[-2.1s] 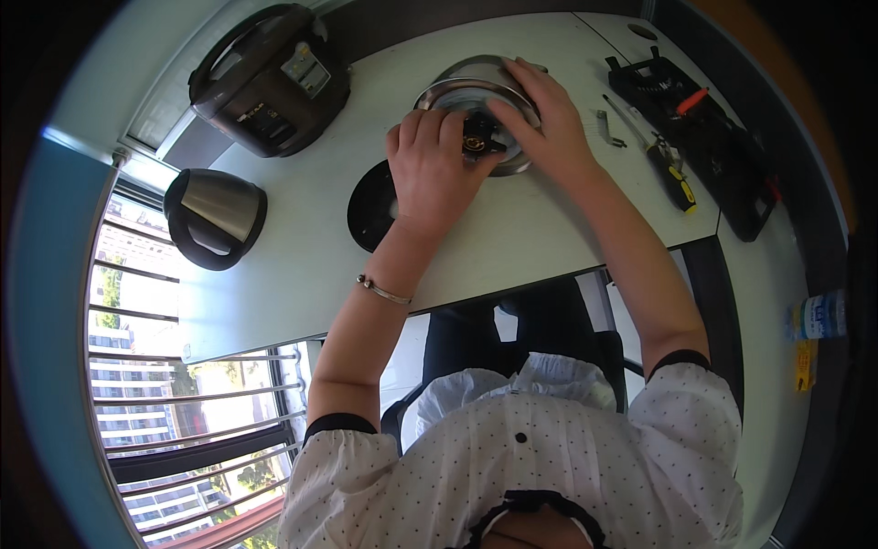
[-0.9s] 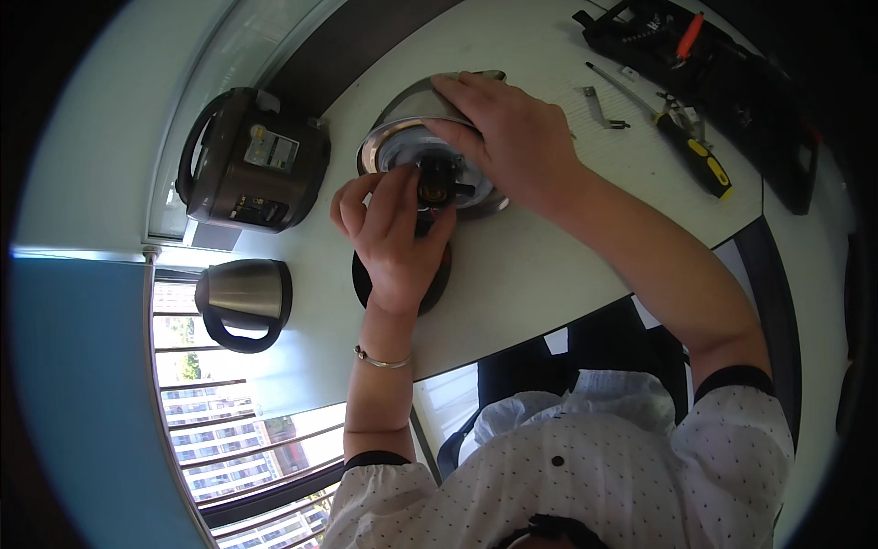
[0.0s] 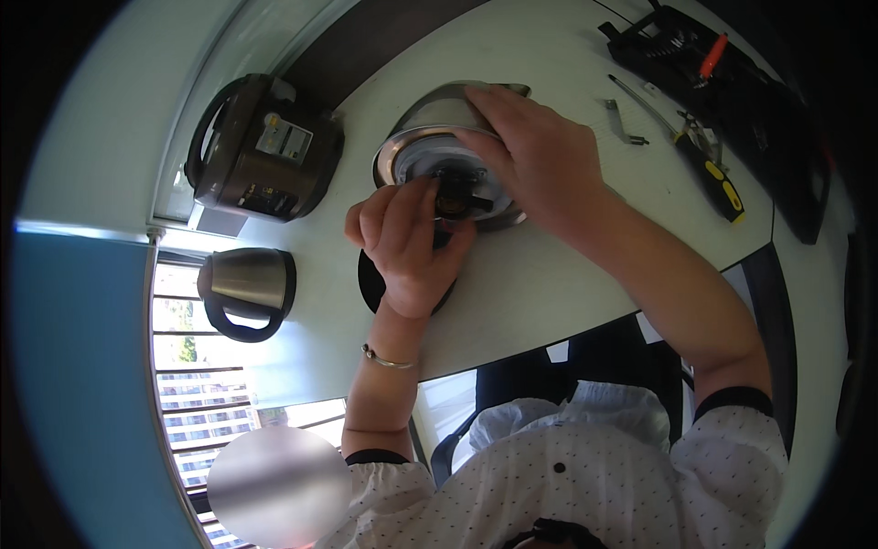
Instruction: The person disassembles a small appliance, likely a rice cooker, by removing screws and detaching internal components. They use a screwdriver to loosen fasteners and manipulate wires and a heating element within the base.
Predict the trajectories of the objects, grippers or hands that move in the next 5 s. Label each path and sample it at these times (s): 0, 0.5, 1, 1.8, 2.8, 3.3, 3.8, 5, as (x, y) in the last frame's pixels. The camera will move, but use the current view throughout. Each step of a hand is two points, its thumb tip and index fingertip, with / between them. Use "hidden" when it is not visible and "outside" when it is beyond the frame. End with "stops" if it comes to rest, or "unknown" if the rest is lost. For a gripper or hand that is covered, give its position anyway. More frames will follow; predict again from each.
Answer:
stainless steel kettle body: (450, 156) (449, 169) (461, 172) (499, 139) (511, 125) (511, 126) (506, 129) (460, 149)
black thermostat coupler with wires: (454, 196) (460, 199) (468, 201) (461, 195) (456, 193) (458, 191) (458, 190) (436, 179)
left hand: (456, 219)/(439, 188) (460, 221)/(436, 187) (479, 230)/(448, 198) (469, 219)/(417, 185) (447, 200)/(407, 174) (451, 199)/(413, 182) (446, 199)/(415, 185) (413, 189)/(390, 169)
right hand: (459, 134)/(480, 99) (477, 134)/(490, 96) (492, 132)/(497, 93) (520, 101)/(524, 75) (534, 84)/(531, 82) (531, 83)/(533, 81) (528, 87)/(530, 83) (463, 109)/(494, 74)

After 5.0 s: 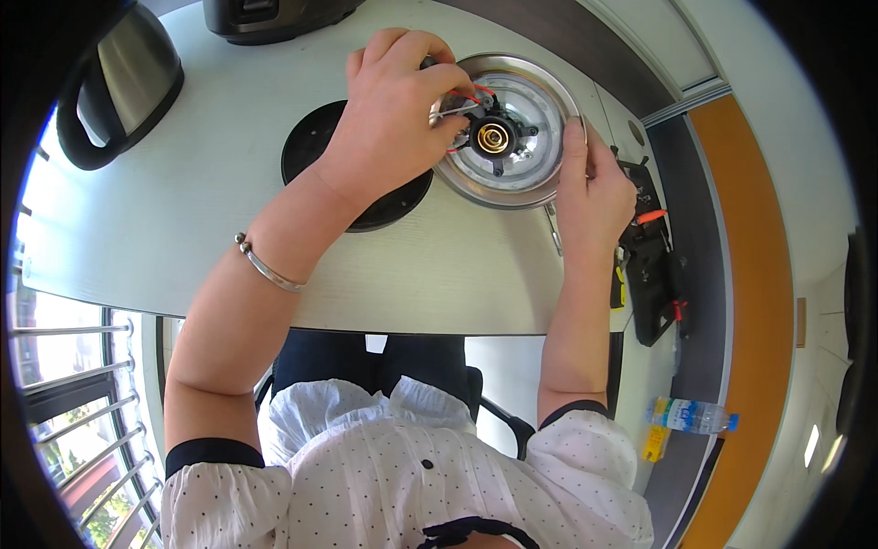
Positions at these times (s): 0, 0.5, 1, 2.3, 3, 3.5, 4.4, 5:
black thermostat coupler with wires: (492, 137) (500, 138) (478, 133) (476, 121) (486, 118) (485, 120) (492, 121) (482, 114)
left hand: (450, 121)/(469, 91) (487, 167)/(515, 141) (482, 157)/(491, 114) (490, 144)/(504, 137) (497, 139)/(509, 135) (496, 137)/(503, 134) (494, 140)/(511, 135) (492, 137)/(500, 131)
right hand: (572, 127)/(581, 123) (557, 139)/(573, 131) (550, 147)/(574, 128) (541, 143)/(567, 128) (539, 141)/(566, 127) stops

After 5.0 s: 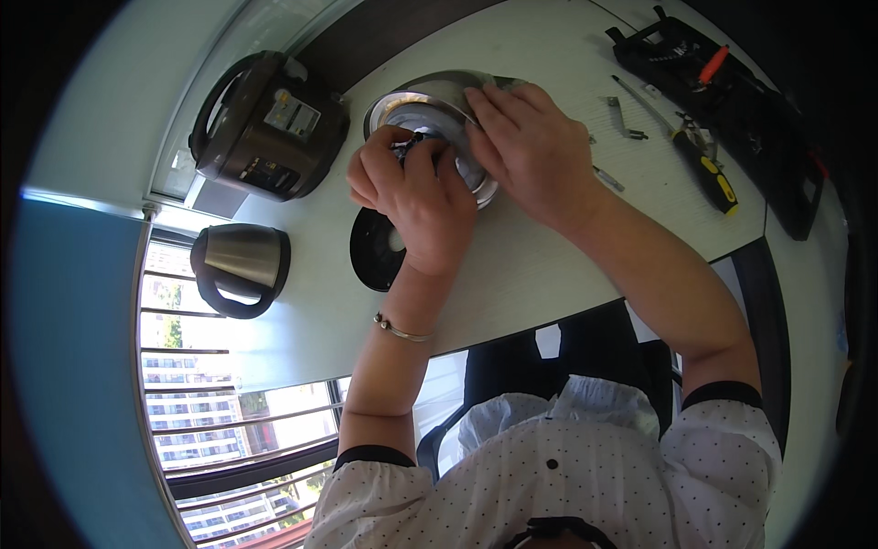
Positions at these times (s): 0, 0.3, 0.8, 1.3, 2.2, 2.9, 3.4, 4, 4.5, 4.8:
stainless steel kettle body: (434, 136) (432, 136) (431, 140) (430, 141) (427, 145) (453, 139) (464, 139) stops
black thermostat coupler with wires: (421, 148) (420, 149) (418, 152) (424, 156) (419, 153) (448, 174) stops
left hand: (443, 155)/(440, 148) (444, 154)/(442, 148) (446, 161)/(438, 148) (446, 157)/(448, 149) (445, 159)/(443, 152) (385, 133)/(361, 121) (398, 139)/(389, 130) (399, 141)/(398, 116) (395, 145)/(395, 117) (401, 138)/(402, 118)
right hand: (473, 128)/(478, 95) (473, 128)/(477, 93) (476, 126)/(477, 93) (475, 127)/(475, 92) (477, 126)/(473, 93) (504, 105)/(495, 82) (523, 95)/(510, 72) (527, 93)/(513, 71) (515, 90)/(514, 70) (513, 84)/(516, 70)

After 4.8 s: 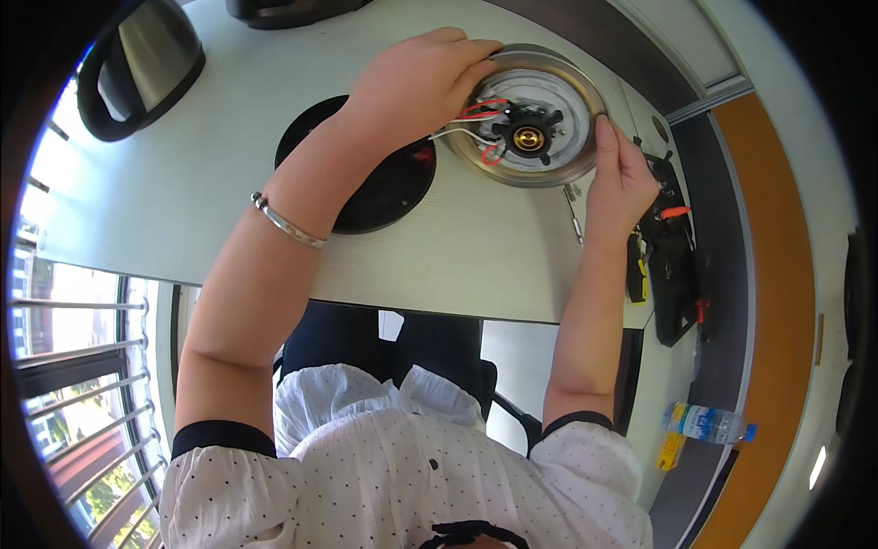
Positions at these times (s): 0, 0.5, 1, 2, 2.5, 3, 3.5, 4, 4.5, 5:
stainless steel kettle body: (523, 117) (531, 116) (540, 119) (563, 124) (551, 126) (541, 126) (526, 123) (521, 123) (524, 125) (536, 130)
left hand: (487, 64)/(495, 50) (494, 70)/(507, 50) (496, 74)/(509, 50) (508, 84)/(508, 52) (490, 94)/(497, 55) (485, 95)/(491, 56) (468, 93)/(476, 52) (467, 96)/(478, 54) (469, 96)/(475, 57) (483, 105)/(483, 62)
right hand: (599, 123)/(601, 116) (607, 123)/(609, 116) (615, 122)/(617, 118) (635, 128)/(628, 137) (624, 129)/(621, 132) (607, 129)/(610, 130) (592, 128)/(596, 118) (589, 139)/(592, 144) (571, 156)/(575, 148) (568, 162)/(577, 150)

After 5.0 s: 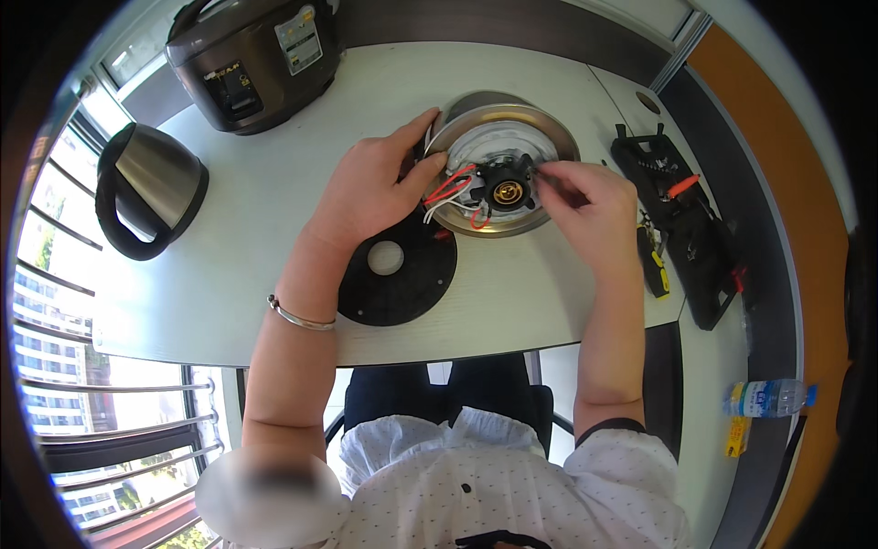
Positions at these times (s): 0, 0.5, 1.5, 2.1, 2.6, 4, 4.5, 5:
stainless steel kettle body: (499, 165) (505, 164) (509, 163) (501, 160) (468, 153) (476, 153) (479, 154) (483, 156)
left hand: (441, 161)/(432, 117) (444, 162)/(438, 113) (456, 161)/(449, 119) (439, 152)/(432, 117) (408, 144)/(400, 153) (409, 149)/(422, 115) (413, 151)/(418, 113) (418, 151)/(419, 115)
right hand: (540, 184)/(545, 169) (552, 178)/(541, 157) (533, 166)/(526, 162) (567, 152)/(554, 139) (539, 171)/(528, 154) (526, 192)/(518, 160) (533, 186)/(520, 160) (537, 181)/(523, 158)

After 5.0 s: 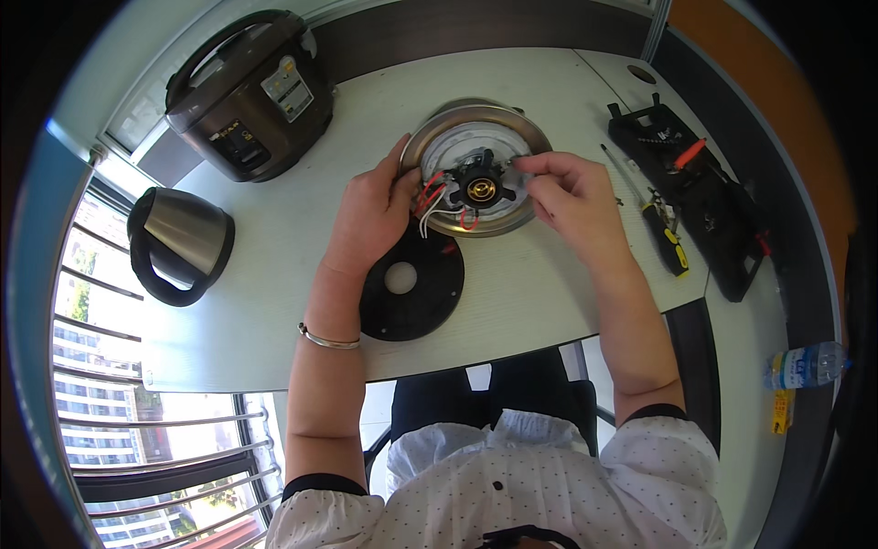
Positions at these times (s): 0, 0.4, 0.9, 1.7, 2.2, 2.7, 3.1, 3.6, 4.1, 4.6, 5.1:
stainless steel kettle body: (476, 167) (478, 166) (484, 165) (463, 165) (476, 168) (483, 167) (484, 166) (486, 167) (489, 167) stops
left hand: (413, 175)/(410, 140) (416, 175)/(410, 139) (421, 174)/(413, 142) (401, 175)/(404, 153) (417, 174)/(411, 138) (425, 172)/(413, 140) (424, 171)/(415, 139) (425, 173)/(415, 140) (434, 173)/(421, 138) (446, 170)/(434, 137) (455, 172)/(436, 143)
right hand: (528, 183)/(512, 163) (529, 181)/(515, 163) (524, 178)/(519, 163) (505, 170)/(502, 168) (517, 168)/(517, 162) (526, 169)/(523, 162) (566, 148)/(552, 153) (581, 151)/(564, 159) (567, 142)/(548, 139) (595, 126)/(586, 123) (615, 123)/(607, 123)

